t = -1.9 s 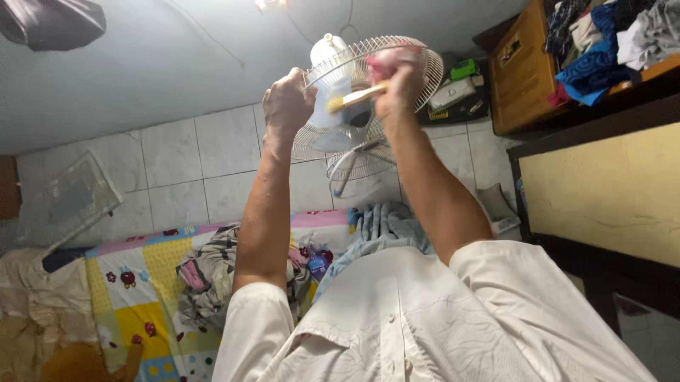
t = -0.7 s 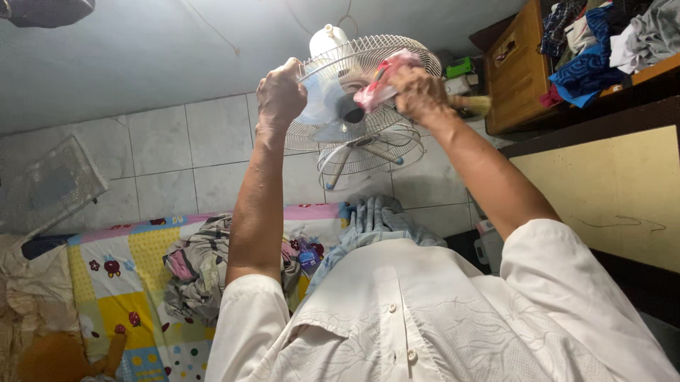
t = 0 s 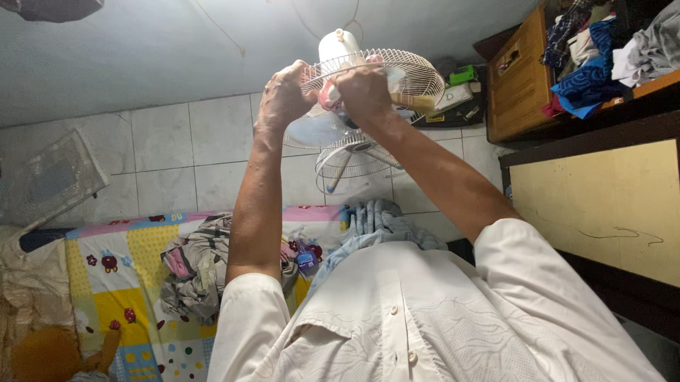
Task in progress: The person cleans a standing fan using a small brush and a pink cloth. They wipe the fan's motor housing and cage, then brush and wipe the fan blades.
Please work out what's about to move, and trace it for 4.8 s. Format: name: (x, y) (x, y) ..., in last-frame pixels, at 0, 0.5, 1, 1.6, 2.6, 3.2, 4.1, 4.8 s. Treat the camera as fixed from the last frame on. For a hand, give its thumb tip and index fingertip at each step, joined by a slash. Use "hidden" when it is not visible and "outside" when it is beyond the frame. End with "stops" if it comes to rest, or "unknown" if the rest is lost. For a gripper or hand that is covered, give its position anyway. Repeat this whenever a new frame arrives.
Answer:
pink cloth: (330, 95) (380, 90) (327, 89) (352, 85) (374, 80) (433, 164) (395, 98) (382, 93)
small wooden brush: (412, 101) (405, 110) (397, 119) (427, 119) (457, 125) (444, 135) (425, 148) (427, 136)
left hand: (315, 93)/(309, 74) (312, 87)/(307, 73) (325, 106)/(312, 68) (331, 94)/(308, 67) (330, 76)/(326, 78) (327, 80)/(327, 73) (339, 87)/(350, 80) (346, 98)/(357, 88)
right hand: (336, 88)/(340, 85) (385, 87)/(395, 80) (337, 94)/(337, 80) (373, 91)/(376, 75) (398, 76)/(401, 70) (436, 152)/(441, 158) (383, 95)/(379, 84) (372, 96)/(376, 87)

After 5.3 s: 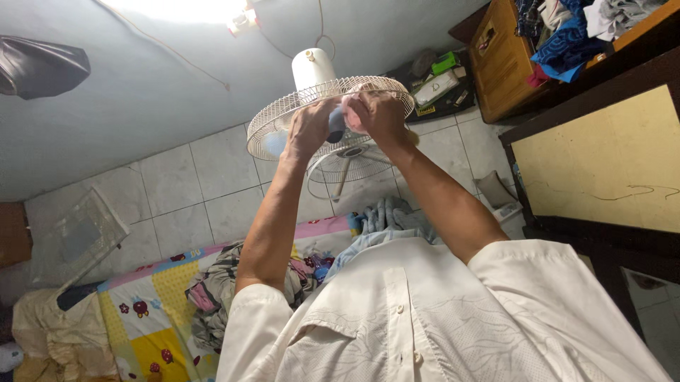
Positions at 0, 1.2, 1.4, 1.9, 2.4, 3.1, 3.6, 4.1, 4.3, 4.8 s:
pink cloth: (355, 112) (367, 97) (361, 102) (347, 94) (362, 98) (365, 103) (377, 95) (343, 124) (335, 123) (362, 113)
small wooden brush: (411, 137) (405, 143) (404, 144) (376, 138) (419, 137) (423, 125) (422, 123) (421, 120) (415, 123) (433, 136)
left hand: (329, 111)/(339, 95) (313, 140)/(299, 128) (323, 136)/(304, 115) (319, 101)/(307, 89) (313, 97)/(305, 90) (312, 101)/(306, 95) (310, 101)/(307, 93) (331, 118)/(311, 98) (325, 114)/(312, 99) (323, 114)/(310, 97)
right hand: (350, 98)/(361, 97) (363, 78)/(377, 84) (355, 92)/(359, 88) (336, 92)/(339, 101) (349, 114)/(347, 105) (364, 107)/(363, 107) (392, 95)/(380, 89) (353, 109)/(351, 108) (344, 113)/(350, 110) (370, 105)/(367, 96)

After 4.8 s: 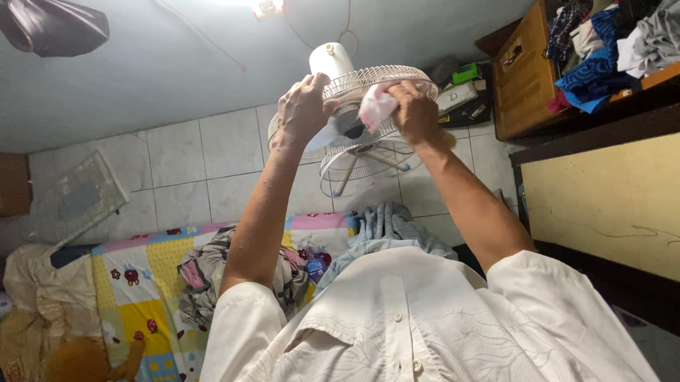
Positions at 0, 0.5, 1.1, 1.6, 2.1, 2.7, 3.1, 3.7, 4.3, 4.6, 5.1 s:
pink cloth: (376, 106) (363, 121) (417, 127) (411, 95) (375, 94) (373, 93) (373, 85) (369, 90) (368, 152) (349, 129) (376, 101)
small wooden brush: (447, 139) (424, 165) (404, 186) (386, 161) (385, 166) (382, 162) (372, 149) (399, 163) (419, 174) (398, 162) (362, 141)
left hand: (336, 102)/(325, 82) (340, 106)/(327, 84) (319, 105)/(328, 82) (333, 110)/(327, 82) (324, 101)/(326, 84) (319, 95)/(326, 82) (320, 98)/(327, 84) (329, 103)/(328, 87) (321, 103)/(329, 89) (323, 102)/(330, 89) (328, 100)/(331, 90)
right hand: (386, 99)/(383, 89) (382, 116)/(380, 101) (427, 125)/(419, 130) (413, 94)/(394, 96) (371, 95)/(362, 97) (358, 106)/(350, 109) (354, 101)/(351, 94) (353, 96)/(357, 95) (368, 156)/(372, 153) (357, 129)/(360, 120) (395, 86)/(388, 88)

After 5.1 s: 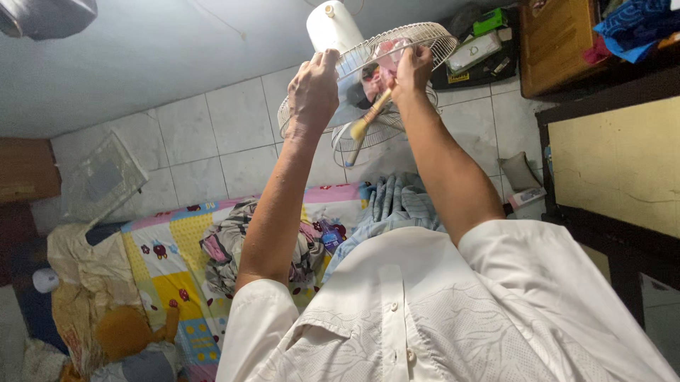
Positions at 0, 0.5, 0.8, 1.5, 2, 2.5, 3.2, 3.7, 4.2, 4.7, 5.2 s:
pink cloth: (387, 66) (373, 72) (391, 51) (355, 55) (394, 55) (333, 115) (376, 54) (345, 92) (319, 124) (387, 50) (382, 64)
small wooden brush: (372, 112) (366, 118) (365, 82) (363, 126) (380, 99) (328, 156) (358, 89) (355, 130) (306, 160) (372, 94) (365, 106)
white standing fan: (361, 74) (365, 65) (363, 60) (365, 56) (368, 45) (376, 33) (375, 40) (383, 31) (389, 36) (384, 36) (383, 35)
left hand: (331, 71)/(333, 60) (328, 64)/(335, 48) (336, 64)/(335, 49) (343, 63)/(331, 43) (359, 59)/(332, 38) (362, 57)/(334, 35) (360, 54)/(334, 38) (362, 47)/(334, 35) (370, 44)/(341, 32) stops
right hand: (407, 47)/(400, 49) (383, 50)/(379, 48) (408, 38)/(400, 42) (368, 54)/(359, 44) (405, 48)/(407, 40) (331, 100)/(332, 104) (398, 37)/(397, 30) (377, 67)/(372, 69) (325, 100)/(326, 99) (417, 18)/(407, 24) (403, 32)/(393, 42)

